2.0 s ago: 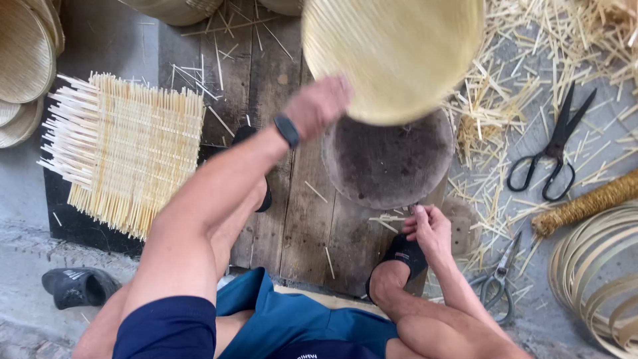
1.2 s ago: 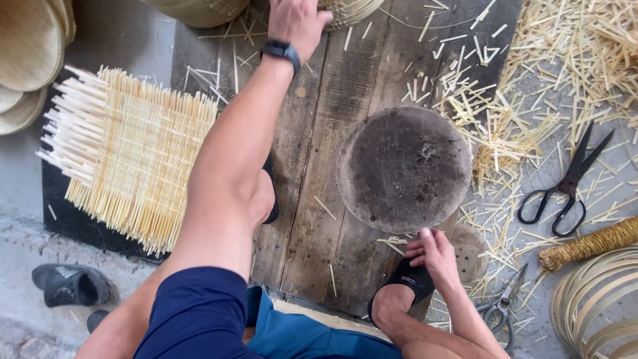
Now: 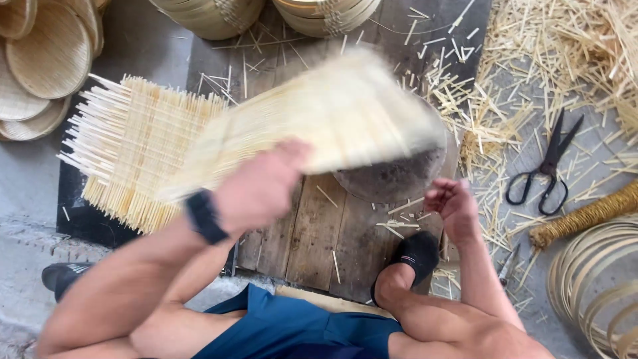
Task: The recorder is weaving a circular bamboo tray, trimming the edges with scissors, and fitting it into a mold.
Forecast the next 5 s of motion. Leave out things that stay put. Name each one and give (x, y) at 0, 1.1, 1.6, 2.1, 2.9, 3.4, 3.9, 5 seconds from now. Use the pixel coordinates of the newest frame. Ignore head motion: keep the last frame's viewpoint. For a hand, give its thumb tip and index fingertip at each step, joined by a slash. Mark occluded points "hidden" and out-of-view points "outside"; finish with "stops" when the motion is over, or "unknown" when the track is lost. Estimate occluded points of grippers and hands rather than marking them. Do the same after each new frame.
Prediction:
woven bamboo mat: (309, 122) (385, 137) (382, 144) (372, 126) (383, 141) stops
bamboo hoop: hidden hidden hidden outside outside (449, 180) (443, 218) (387, 124)
left hand: (279, 175)/(303, 141) (323, 139)/(319, 125) (358, 200)/(388, 160) (360, 204)/(384, 160) (410, 140)/(403, 119) (387, 130)/(402, 128) (384, 109)/(381, 157) (301, 119)/(319, 105)
right hand: (462, 180)/(436, 181) (441, 160)/(446, 157) (442, 157)/(447, 156) outside (592, 286)/(586, 276) unknown

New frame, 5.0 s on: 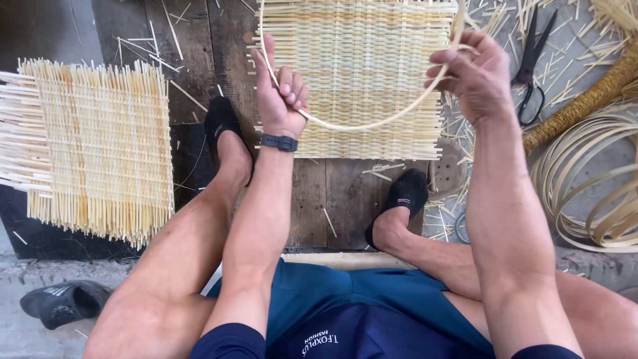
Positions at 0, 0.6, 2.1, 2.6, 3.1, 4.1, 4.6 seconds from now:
bamboo hoop: (361, 45) (354, 68) (354, 77) (356, 78) (359, 80) (363, 82) (354, 80)
left hand: (256, 56)/(274, 34) (284, 69)/(281, 54) (298, 55)/(296, 53) unknown
right hand: (450, 40)/(451, 33) (424, 67)/(427, 56) (356, 118)/(371, 72) (340, 126)/(339, 79) (380, 11)/(384, 19) (302, 12)/(326, 22) (427, 17)/(433, 16)

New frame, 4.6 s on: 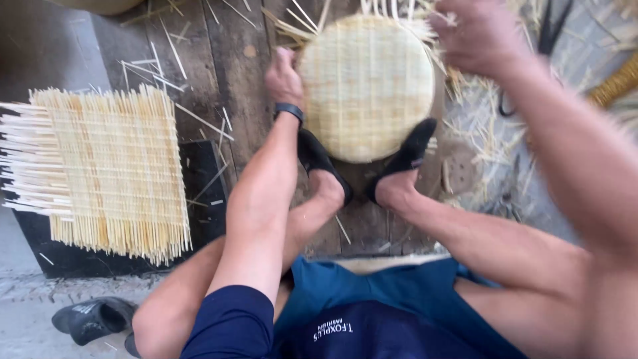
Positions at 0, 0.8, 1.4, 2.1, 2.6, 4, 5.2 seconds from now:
woven bamboo mat: (366, 88) (370, 55) (360, 113) (367, 100) (361, 106) (370, 105) (370, 106)
bamboo hoop: (366, 88) (372, 55) (361, 110) (370, 96) (362, 104) (373, 102) (373, 105)
round wooden mold: hidden (371, 64) (361, 110) (371, 96) (362, 102) (373, 102) (373, 105)
large black scissors: (543, 50) (543, 50) (543, 50) (532, 70) (489, 88) (453, 85) (448, 89)
left hand: (276, 49)/(292, 59) (255, 85)/(276, 77) (278, 112)/(284, 104) (372, 147)/(379, 67) (386, 114)/(330, 83) (405, 122)/(371, 69) (392, 139)/(394, 79)
right hand: (436, 22)/(442, 20) (472, 69)/(457, 66) (437, 106)/(435, 122) (503, 107)/(541, 93) (448, 122)/(448, 128) (467, 99)/(480, 100) (467, 107)/(478, 114)

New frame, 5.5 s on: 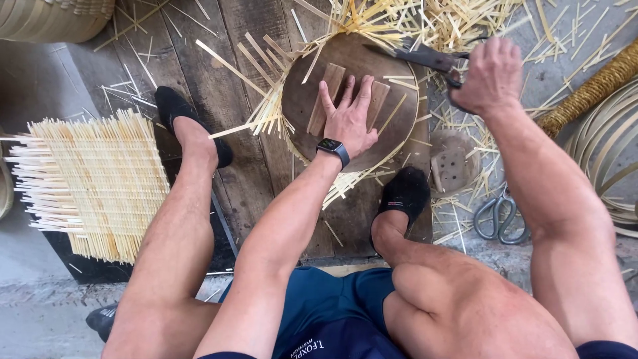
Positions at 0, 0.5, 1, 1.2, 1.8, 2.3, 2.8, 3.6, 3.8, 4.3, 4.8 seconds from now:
large black scissors: (431, 60) (420, 61) (416, 62) (424, 66) (422, 69) (436, 59) (436, 63) (416, 56) (441, 65) (443, 56) (494, 70)
left hand: (374, 132)/(367, 73) (357, 140)/(377, 94) (349, 143)/(379, 114) (343, 150)/(374, 125) (359, 145)/(352, 111) (381, 108)/(320, 84) (378, 132)/(334, 80) (365, 143)/(363, 84) (357, 140)/(372, 92) (353, 153)/(378, 106) (375, 47)/(373, 27)
right hand: (456, 71)/(481, 64) (448, 75)/(471, 63) (439, 75)/(466, 64) (453, 80)/(475, 71) (453, 86)/(467, 78) (460, 72)/(482, 74) (458, 72)/(483, 72) (447, 72)/(467, 54) (470, 73)/(487, 82) (470, 72)/(488, 76) (472, 113)/(521, 81)

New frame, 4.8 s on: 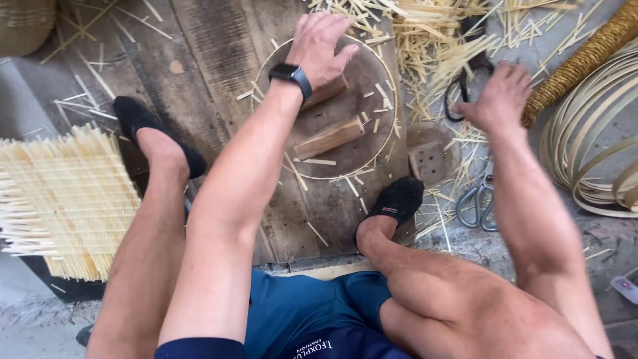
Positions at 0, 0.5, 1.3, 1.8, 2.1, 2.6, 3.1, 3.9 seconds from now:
woven bamboo mat: (325, 108) (317, 97) (330, 106) (341, 96) (332, 95) (354, 58) (312, 54) (312, 89)
bamboo hoop: (325, 108) (317, 97) (330, 106) (341, 96) (332, 95) (355, 62) (312, 54) (312, 89)
round wooden mold: (325, 108) (318, 99) (331, 105) (342, 94) (333, 92) (362, 67) (396, 100) (407, 94)
left hand: (353, 45)/(349, 24) (379, 49)/(367, 45) (264, 84)/(256, 81) (308, 153)/(320, 153) (298, 153)/(306, 161) (286, 129)/(286, 81) (258, 55)/(253, 18) (233, 28)/(250, 44)
right hand: (455, 106)/(502, 71) (382, 105)/(387, 106) (385, 136)/(393, 135) (385, 134)/(383, 135) (378, 139)/(388, 124) (317, 121)/(338, 97) (408, 133)/(404, 114) (411, 142)/(392, 135)

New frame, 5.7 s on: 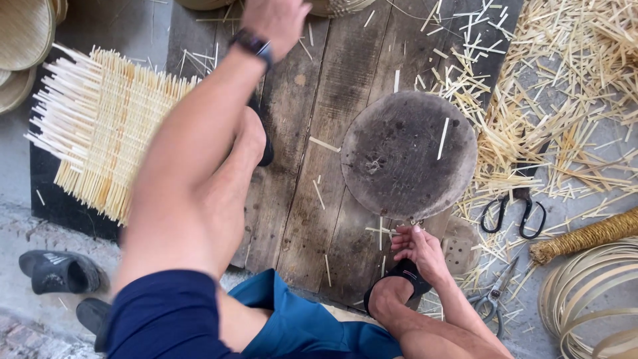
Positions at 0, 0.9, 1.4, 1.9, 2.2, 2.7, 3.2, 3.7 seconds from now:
woven bamboo mat: (115, 130) (115, 141) (383, 152) (389, 160) (390, 169) (392, 168) (389, 171) (384, 171)
right hand: (417, 226)/(399, 230) (416, 231)/(406, 233) (449, 193)/(451, 185) (444, 197)/(450, 184) (446, 207)/(452, 196) (446, 205)/(452, 197) (448, 198)/(455, 191) (446, 195)/(454, 189)

